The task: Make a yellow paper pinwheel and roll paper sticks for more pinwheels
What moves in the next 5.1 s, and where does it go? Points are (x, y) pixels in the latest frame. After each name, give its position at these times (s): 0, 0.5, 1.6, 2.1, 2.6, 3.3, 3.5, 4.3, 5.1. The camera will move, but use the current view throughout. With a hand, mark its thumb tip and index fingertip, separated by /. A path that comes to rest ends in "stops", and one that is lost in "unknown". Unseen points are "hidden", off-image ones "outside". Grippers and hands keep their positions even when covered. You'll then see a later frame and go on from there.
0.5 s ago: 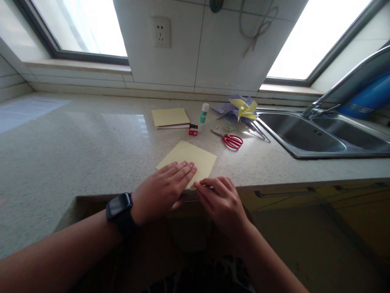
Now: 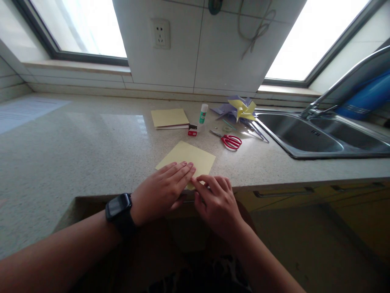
left hand: (183, 196)/(197, 172) (182, 196)/(197, 171) (183, 196)/(196, 170) (183, 197)/(196, 170) (184, 196)/(195, 171) (189, 189)/(194, 182) (189, 189)/(193, 182) (189, 193)/(191, 168) (186, 193)/(192, 168)
right hand: (198, 191)/(191, 179) (200, 192)/(194, 184) (200, 193)/(194, 189) (199, 190)/(193, 181) (197, 193)/(193, 174) (198, 193)/(193, 173) (199, 194)/(194, 180) (196, 196)/(192, 177) (198, 190)/(192, 187)

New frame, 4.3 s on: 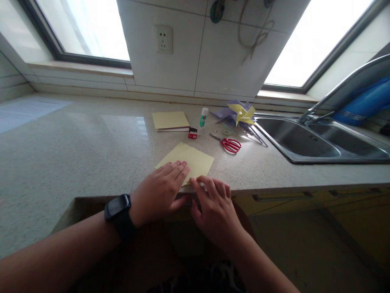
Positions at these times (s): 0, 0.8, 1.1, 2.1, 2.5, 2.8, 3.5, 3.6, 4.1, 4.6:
right hand: (195, 198)/(191, 180) (197, 193)/(192, 189) (196, 194)/(193, 196) (197, 194)/(192, 189) (198, 195)/(190, 183) (196, 196)/(192, 176) (193, 196)/(192, 171) (193, 196)/(191, 171) (192, 196)/(190, 168) (194, 196)/(189, 175)

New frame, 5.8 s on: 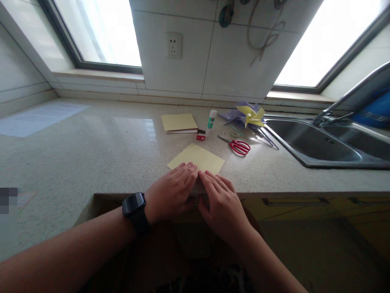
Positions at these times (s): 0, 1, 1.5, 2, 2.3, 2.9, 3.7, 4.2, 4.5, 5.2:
right hand: (203, 195)/(199, 173) (201, 198)/(199, 169) (202, 197)/(198, 171) (206, 201)/(200, 177) (207, 199)/(201, 178) (207, 197)/(200, 178) (207, 198)/(199, 181) (206, 196)/(200, 177) (207, 195)/(200, 178) (205, 194)/(199, 188)

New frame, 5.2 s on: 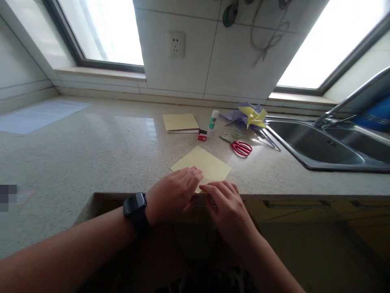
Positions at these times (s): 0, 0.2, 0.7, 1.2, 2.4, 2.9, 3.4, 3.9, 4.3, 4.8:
right hand: (206, 195)/(200, 189) (206, 196)/(200, 191) (206, 196)/(200, 193) (207, 197)/(202, 195) (212, 194)/(206, 192) (212, 197)/(206, 193) (211, 198)/(204, 189) (213, 196)/(209, 191) (213, 198)/(209, 194) (214, 200)/(208, 192)

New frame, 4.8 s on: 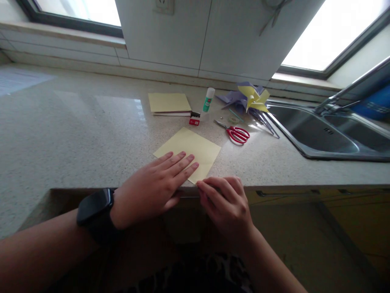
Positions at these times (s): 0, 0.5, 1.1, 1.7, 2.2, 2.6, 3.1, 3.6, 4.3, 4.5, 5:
left hand: (179, 193)/(200, 167) (180, 193)/(201, 169) (179, 192)/(202, 173) (177, 196)/(200, 170) (182, 194)/(196, 174) (182, 194)/(196, 173) (182, 194)/(197, 174) (182, 193)/(196, 167) (178, 196)/(199, 169) (178, 196)/(199, 168) (178, 195)/(196, 167)
right hand: (204, 192)/(197, 185) (206, 194)/(198, 186) (205, 195)/(198, 177) (202, 190)/(196, 169) (202, 190)/(196, 168) (202, 191)/(196, 167) (199, 196)/(196, 175) (202, 193)/(196, 186) (199, 191)/(195, 174) (198, 192)/(195, 173) (195, 191)/(195, 167)

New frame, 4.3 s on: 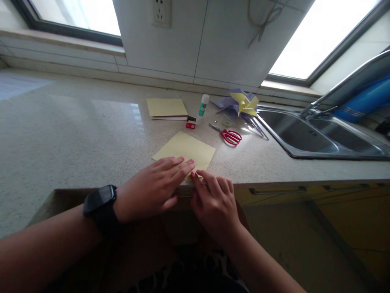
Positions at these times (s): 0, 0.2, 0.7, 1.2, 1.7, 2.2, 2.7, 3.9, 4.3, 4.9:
left hand: (176, 194)/(195, 169) (176, 194)/(195, 167) (177, 194)/(193, 167) (178, 193)/(193, 170) (179, 193)/(190, 170) (176, 193)/(196, 169) (176, 194)/(196, 169) (175, 192)/(198, 171) (176, 189)/(202, 176) (172, 199)/(200, 174)
right hand: (196, 189)/(192, 173) (195, 190)/(191, 173) (192, 189)/(191, 167) (192, 191)/(190, 167) (199, 190)/(193, 182) (199, 191)/(193, 181) (200, 190)/(195, 185) (204, 185)/(201, 178) (204, 186)/(200, 184) (207, 187)/(204, 186)

